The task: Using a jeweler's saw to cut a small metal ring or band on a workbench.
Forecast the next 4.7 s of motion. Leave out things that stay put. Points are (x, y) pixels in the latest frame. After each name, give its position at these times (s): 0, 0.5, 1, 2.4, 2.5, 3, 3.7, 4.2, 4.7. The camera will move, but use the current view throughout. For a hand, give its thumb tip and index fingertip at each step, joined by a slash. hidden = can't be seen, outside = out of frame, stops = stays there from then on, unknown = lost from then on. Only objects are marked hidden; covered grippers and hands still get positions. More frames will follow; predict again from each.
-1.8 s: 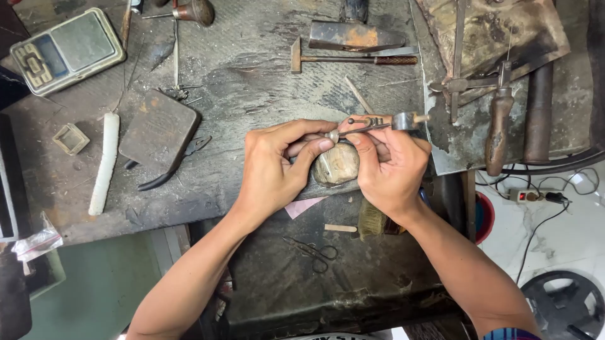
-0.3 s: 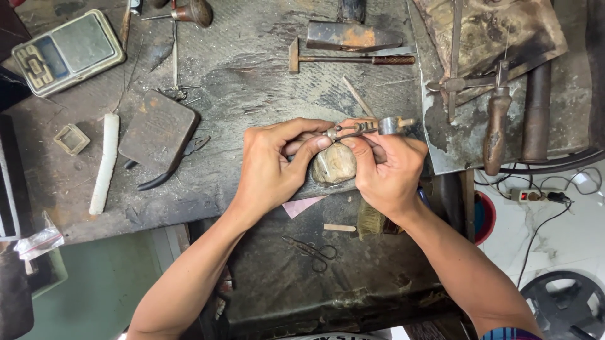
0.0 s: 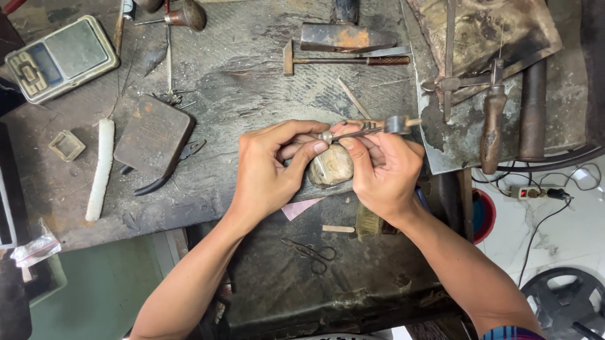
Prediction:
metal spring dividers: (372, 128) (383, 121) (381, 120) (372, 123) stops
left hand: (327, 143)/(328, 132) (325, 145)/(314, 135) (330, 147)/(325, 126) (325, 141)/(327, 142) (324, 141)/(326, 143) (322, 142)/(324, 143) stops

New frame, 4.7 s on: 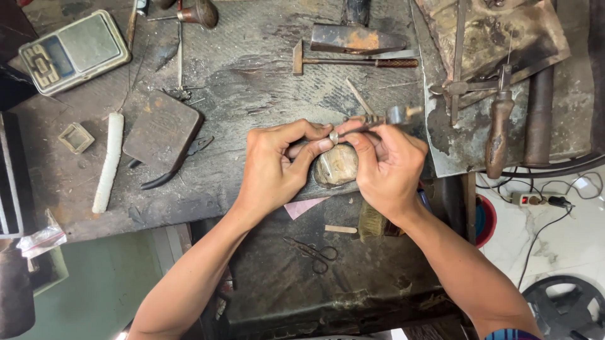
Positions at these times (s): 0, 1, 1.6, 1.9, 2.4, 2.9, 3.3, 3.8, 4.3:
left hand: (328, 142)/(327, 145) (329, 142)/(328, 145) (329, 141)/(329, 145) (329, 142)/(327, 144) (327, 142)/(328, 138) (330, 142)/(335, 128) (329, 141)/(330, 143) stops

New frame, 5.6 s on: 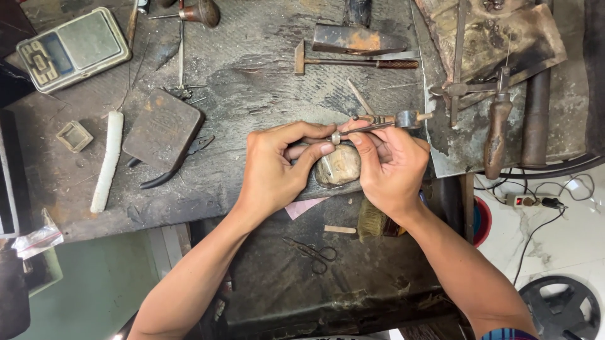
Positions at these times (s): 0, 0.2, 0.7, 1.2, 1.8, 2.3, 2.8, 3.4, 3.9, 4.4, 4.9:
left hand: (332, 146)/(335, 134) (334, 143)/(338, 131) (331, 143)/(332, 145) (330, 144)/(331, 146) (331, 143)/(331, 144) (330, 142)/(331, 143) (331, 142)/(332, 138) (333, 142)/(335, 134) (332, 143)/(332, 143) stops

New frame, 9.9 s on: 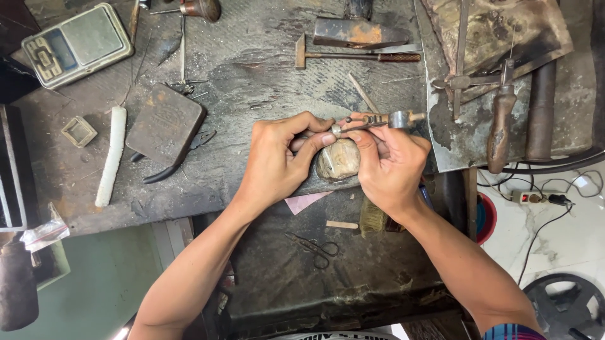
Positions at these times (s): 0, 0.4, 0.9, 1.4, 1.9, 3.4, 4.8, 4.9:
metal spring dividers: (378, 122) (377, 119) (379, 123) (392, 120) (392, 119) (392, 117) (384, 117) (383, 115)
left hand: (331, 136)/(330, 136) (331, 136)/(329, 138) (331, 137)/(329, 138) (331, 137)/(335, 129) (334, 138)/(338, 127) (336, 139)/(339, 125) (335, 136)/(334, 138) (336, 138)/(336, 140)

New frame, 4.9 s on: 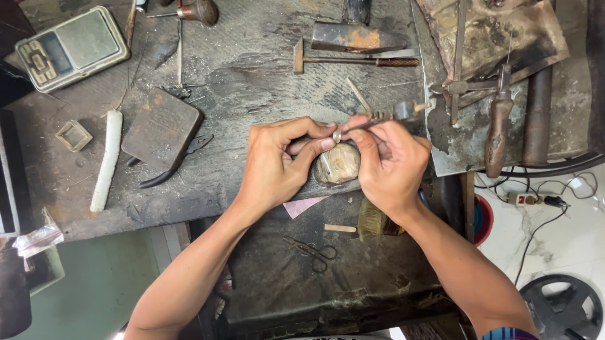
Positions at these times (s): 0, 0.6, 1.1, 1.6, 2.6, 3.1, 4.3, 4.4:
left hand: (335, 142)/(334, 144) (334, 143)/(333, 144) (332, 142)/(331, 142) (332, 142)/(331, 142) (330, 141)/(328, 141) (329, 141)/(327, 140) (333, 142)/(338, 130) (336, 142)/(337, 136)

